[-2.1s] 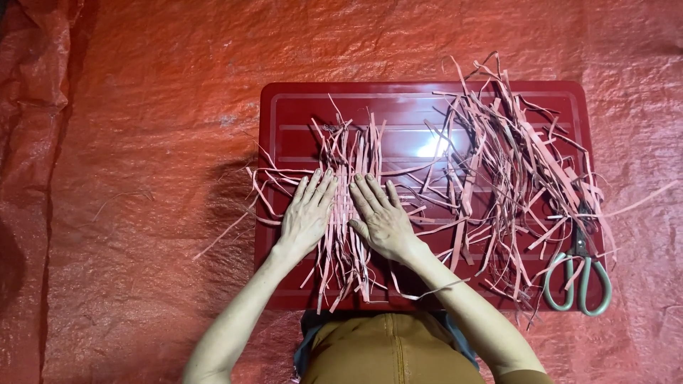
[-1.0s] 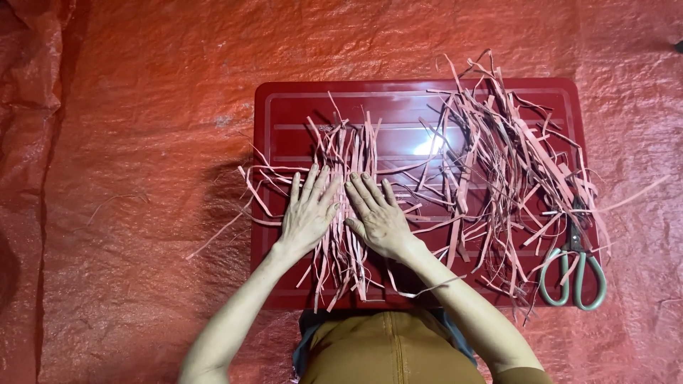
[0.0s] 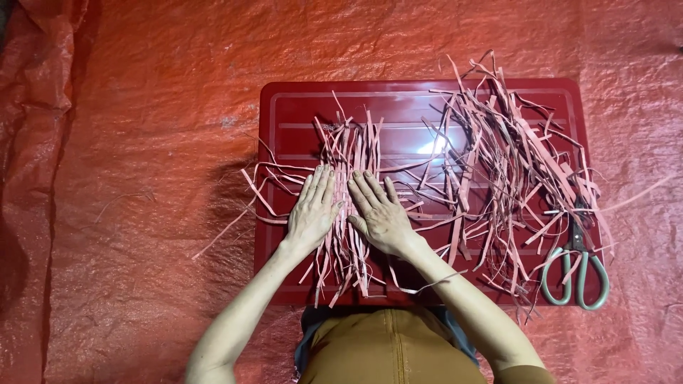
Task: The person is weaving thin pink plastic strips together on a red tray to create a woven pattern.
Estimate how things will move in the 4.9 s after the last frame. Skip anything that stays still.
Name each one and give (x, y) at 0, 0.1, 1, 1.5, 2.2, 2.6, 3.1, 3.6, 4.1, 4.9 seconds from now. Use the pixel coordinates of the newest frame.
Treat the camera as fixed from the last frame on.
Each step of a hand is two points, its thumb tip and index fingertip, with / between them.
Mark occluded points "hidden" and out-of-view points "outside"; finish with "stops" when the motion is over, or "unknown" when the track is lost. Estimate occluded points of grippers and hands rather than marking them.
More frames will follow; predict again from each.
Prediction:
left hand: (344, 202)/(334, 175) (343, 203)/(334, 177) (334, 214)/(326, 184) (333, 212)/(326, 183) (333, 212)/(327, 183) (334, 212)/(327, 183) (330, 214)/(326, 188) (344, 222)/(341, 192) unknown
right hand: (349, 219)/(349, 184) (349, 219)/(349, 184) (359, 215)/(371, 183) (356, 208)/(366, 179) (356, 208)/(365, 178) (356, 208)/(364, 181) (395, 207)/(387, 185) (378, 222)/(371, 193) (377, 219)/(368, 194) (378, 217)/(374, 181)

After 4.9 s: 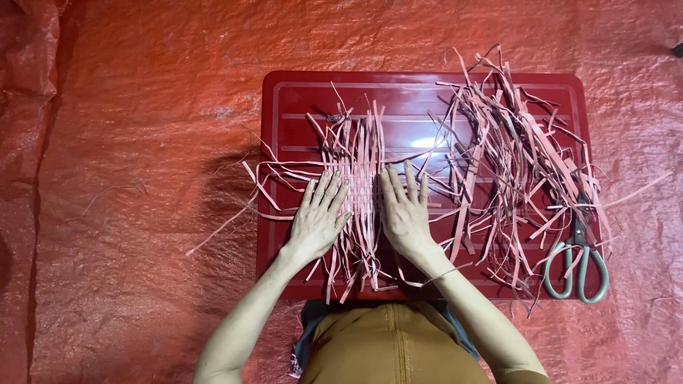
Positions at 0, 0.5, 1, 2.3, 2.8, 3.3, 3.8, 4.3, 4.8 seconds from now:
left hand: (350, 215)/(348, 184) (351, 214)/(348, 183) (351, 214)/(348, 183) (351, 214)/(348, 183) (351, 215)/(348, 184) (351, 212)/(347, 181) (343, 196)/(353, 178) (427, 199)/(441, 189) (484, 172)/(496, 157)
right hand: (383, 210)/(381, 174) (385, 214)/(376, 178) (383, 216)/(373, 177) (389, 208)/(385, 183) (391, 212)/(384, 184) (395, 211)/(386, 184) (558, 309)/(586, 332) (581, 222)/(594, 206) (547, 202)/(547, 200)

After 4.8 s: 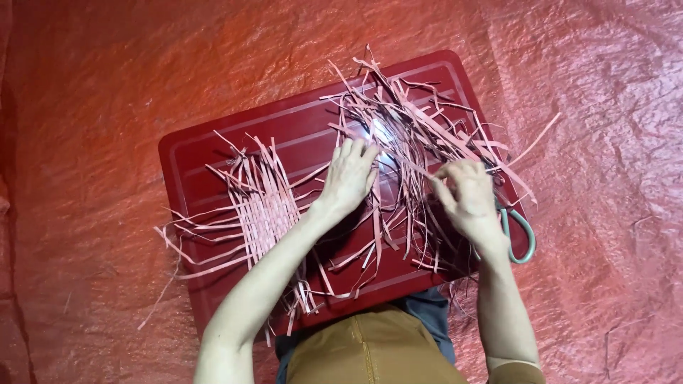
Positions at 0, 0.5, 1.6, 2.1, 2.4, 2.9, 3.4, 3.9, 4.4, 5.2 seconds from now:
thin pink plastic strip: (411, 162) (449, 194) (172, 244) (189, 206) (212, 207) (231, 196) (197, 198) (209, 192) (213, 183) (213, 180)
left hand: (376, 170)/(379, 154) (398, 170)/(396, 141) (142, 287)/(147, 264) (184, 218)/(194, 210) (210, 212)/(222, 204) (225, 202)/(238, 199) (189, 205)/(200, 201) (205, 203)/(214, 196) (208, 192)/(217, 188) (211, 192)/(221, 186)
right hand: (434, 183)/(436, 181) (512, 235)/(500, 235) (231, 226)/(223, 226) (242, 265)/(228, 229) (232, 258)/(239, 221) (236, 255)/(240, 217) (233, 253)/(235, 215) (224, 248)/(227, 213) (230, 247)/(228, 212) (230, 248)/(228, 211)

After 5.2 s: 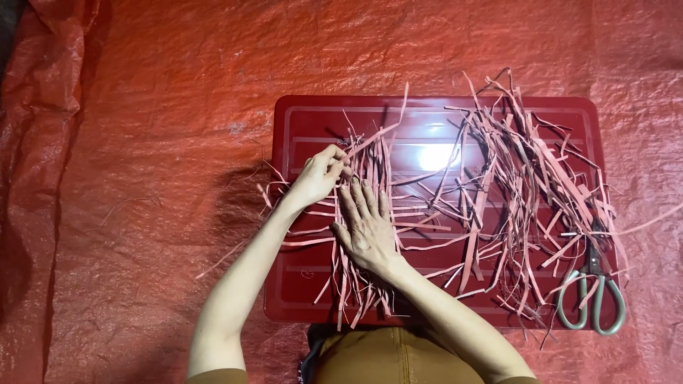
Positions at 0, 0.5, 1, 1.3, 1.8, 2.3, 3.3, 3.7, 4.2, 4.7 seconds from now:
thin pink plastic strip: (346, 156) (346, 152) (347, 166) (348, 164) (349, 163) (348, 157) (339, 162) (343, 159) (342, 158) (349, 173)
left hand: (341, 167)/(350, 164) (343, 160)/(348, 156) (347, 174)/(354, 173) (347, 174)/(353, 171) (347, 170)/(352, 172) (342, 165)/(349, 164) (329, 165)/(342, 165) (342, 167)/(346, 161) (342, 171)/(341, 169) (347, 179)/(347, 182)

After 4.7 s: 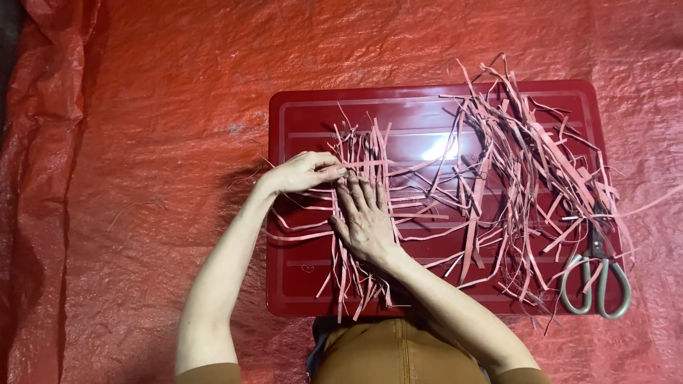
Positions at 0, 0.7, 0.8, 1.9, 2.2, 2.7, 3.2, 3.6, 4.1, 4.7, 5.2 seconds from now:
thin pink plastic strip: (344, 165) (341, 169) (340, 168) (342, 171) (341, 171) (339, 174) (339, 176) (337, 175) (327, 176) (341, 178) (343, 175)
left hand: (341, 171)/(342, 174) (328, 170)/(337, 167) (329, 171)/(337, 167) (329, 175)/(337, 170) (330, 176)/(337, 173) (349, 202)/(346, 178) (359, 210)/(343, 174) (361, 219)/(359, 193) (358, 219)/(341, 190) (365, 218)/(344, 182) (366, 220)/(340, 176)
right hand: (331, 219)/(338, 185) (331, 217)/(337, 181) (331, 217)/(337, 181) (332, 217)/(339, 181) (331, 218)/(338, 181) (336, 223)/(343, 184) (370, 198)/(374, 170) (361, 186)/(364, 160) (327, 179)/(313, 151) (349, 174)/(349, 150) (353, 176)/(353, 170)

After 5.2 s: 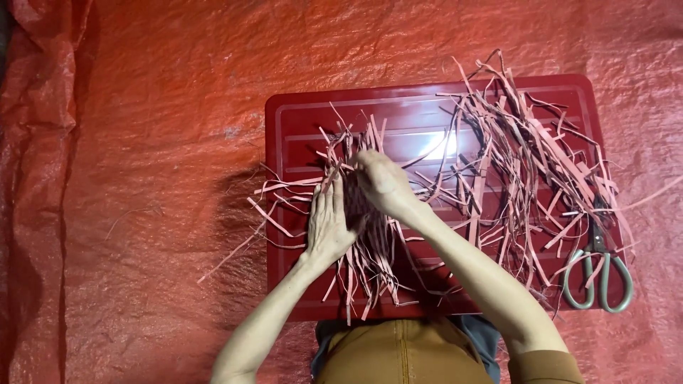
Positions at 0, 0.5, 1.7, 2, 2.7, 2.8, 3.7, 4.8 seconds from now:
left hand: (367, 223)/(340, 179) (366, 223)/(334, 176) (364, 226)/(336, 178) (357, 225)/(338, 187) (368, 220)/(345, 175) (368, 220)/(348, 177) (354, 183)/(349, 177) (343, 181)/(340, 177)
right hand: (353, 178)/(353, 173) (354, 180)/(344, 162) (349, 184)/(348, 178) (354, 199)/(343, 192) (373, 179)/(367, 173) (372, 176)/(365, 173) (374, 191)/(363, 189) (359, 176)/(359, 159)

